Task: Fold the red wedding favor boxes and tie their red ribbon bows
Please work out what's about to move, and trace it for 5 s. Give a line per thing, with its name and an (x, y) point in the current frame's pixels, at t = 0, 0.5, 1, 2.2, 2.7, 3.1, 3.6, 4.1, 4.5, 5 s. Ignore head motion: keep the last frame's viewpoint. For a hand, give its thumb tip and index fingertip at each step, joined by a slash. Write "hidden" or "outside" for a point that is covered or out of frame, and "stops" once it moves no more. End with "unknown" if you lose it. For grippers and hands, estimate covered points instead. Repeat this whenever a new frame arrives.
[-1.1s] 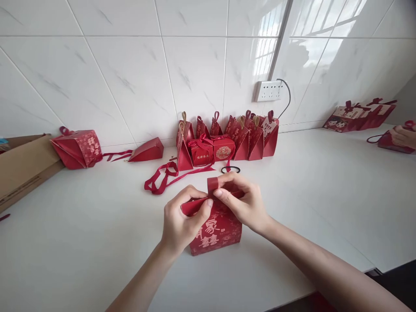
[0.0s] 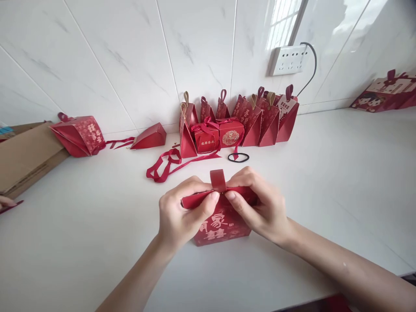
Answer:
red printed favor box with red loop handle: (220, 217) (222, 218) (221, 220) (224, 219) (228, 220) (225, 220) (225, 221) (225, 223) (225, 222) (220, 214)
left hand: (214, 190)/(217, 198) (215, 190)/(217, 198) (216, 191)/(218, 200) (220, 196)/(217, 204) (221, 195)/(219, 203) (221, 192)/(219, 205) (224, 197)/(218, 192) (220, 197)/(232, 191) (217, 196)/(232, 188) (209, 184)/(198, 166)
right hand: (230, 192)/(226, 194) (230, 191)/(228, 197) (230, 191)/(227, 198) (221, 189)/(218, 175) (222, 180)/(226, 185) (236, 201)/(231, 186) (234, 198)/(230, 197) (237, 197)/(230, 198) (235, 195)/(231, 197) (242, 212)/(245, 162)

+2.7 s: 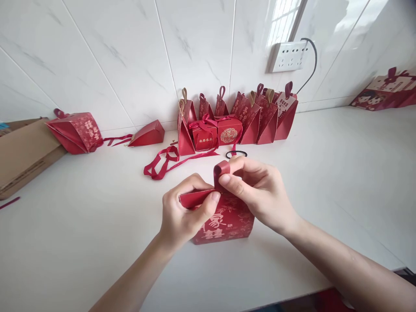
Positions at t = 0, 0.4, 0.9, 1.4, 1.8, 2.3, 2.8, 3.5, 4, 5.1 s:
red printed favor box with red loop handle: (222, 216) (219, 215) (219, 217) (220, 218) (219, 218) (215, 209) (225, 154) (234, 167) (257, 171) (219, 164)
left hand: (216, 191)/(214, 199) (216, 189)/(214, 201) (219, 193)/(213, 188) (215, 193)/(226, 186) (212, 192)/(226, 183) (204, 180)/(194, 162) (205, 177)/(195, 158) (222, 198)/(211, 167) (228, 210)/(239, 189) (215, 186)/(218, 170)
right hand: (216, 176)/(220, 180) (230, 197)/(225, 182) (229, 194)/(225, 193) (232, 193)/(225, 194) (230, 191)/(226, 192) (237, 208)/(239, 158) (240, 158)/(236, 155) (240, 171)/(239, 174) (245, 163)/(234, 167) (231, 188)/(238, 158)

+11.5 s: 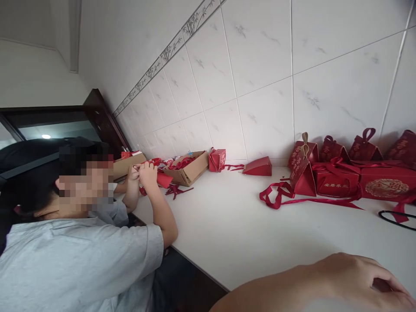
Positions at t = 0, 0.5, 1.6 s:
left hand: outside/(403, 304) outside/(403, 307) (413, 311)/(409, 310)

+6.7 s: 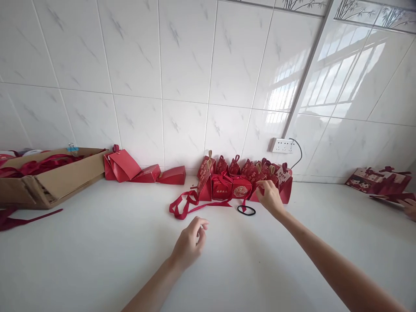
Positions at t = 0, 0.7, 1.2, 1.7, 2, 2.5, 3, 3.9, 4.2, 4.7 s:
red printed favor box with gold loop handle: (257, 184) (269, 182) (263, 190) (256, 198) (272, 174) (259, 189) (257, 185) stops
plain red favor box with window and gold clasp: (173, 176) (173, 176) (173, 176) (173, 176) (173, 176) (173, 176) (173, 176) (173, 168) (202, 187) (220, 231)
left hand: (205, 231)/(208, 226) (203, 228)/(207, 223) (216, 239)/(213, 216) (213, 236)/(216, 225) (213, 239)/(219, 230) (215, 246)/(222, 233) (222, 253)/(223, 252) (220, 244)/(216, 251) (195, 220)/(198, 231) (203, 217)/(207, 210)
right hand: (255, 185)/(255, 184) (277, 171)/(279, 174) unknown

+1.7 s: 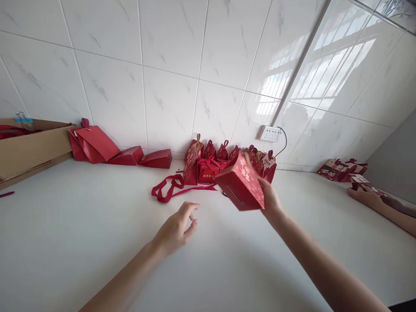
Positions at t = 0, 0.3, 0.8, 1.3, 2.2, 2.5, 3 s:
red printed favor box with gold loop handle: (240, 183) (257, 161) (244, 175) (242, 172) stops
plain red favor box with window and gold clasp: (157, 159) (157, 159) (157, 159) (157, 159) (155, 151) (187, 171) (202, 214)
left hand: (195, 219)/(199, 209) (195, 223)/(202, 214) (197, 229)/(205, 217) (204, 235)/(205, 234) (202, 227)/(198, 234) (177, 204)/(181, 216) (184, 201)/(190, 194)
right hand: (264, 169)/(265, 176) (271, 158)/(275, 162) (245, 169)/(247, 169) (180, 180)/(179, 183) (163, 154)/(163, 157) (191, 183)/(188, 181) (212, 211)/(209, 216)

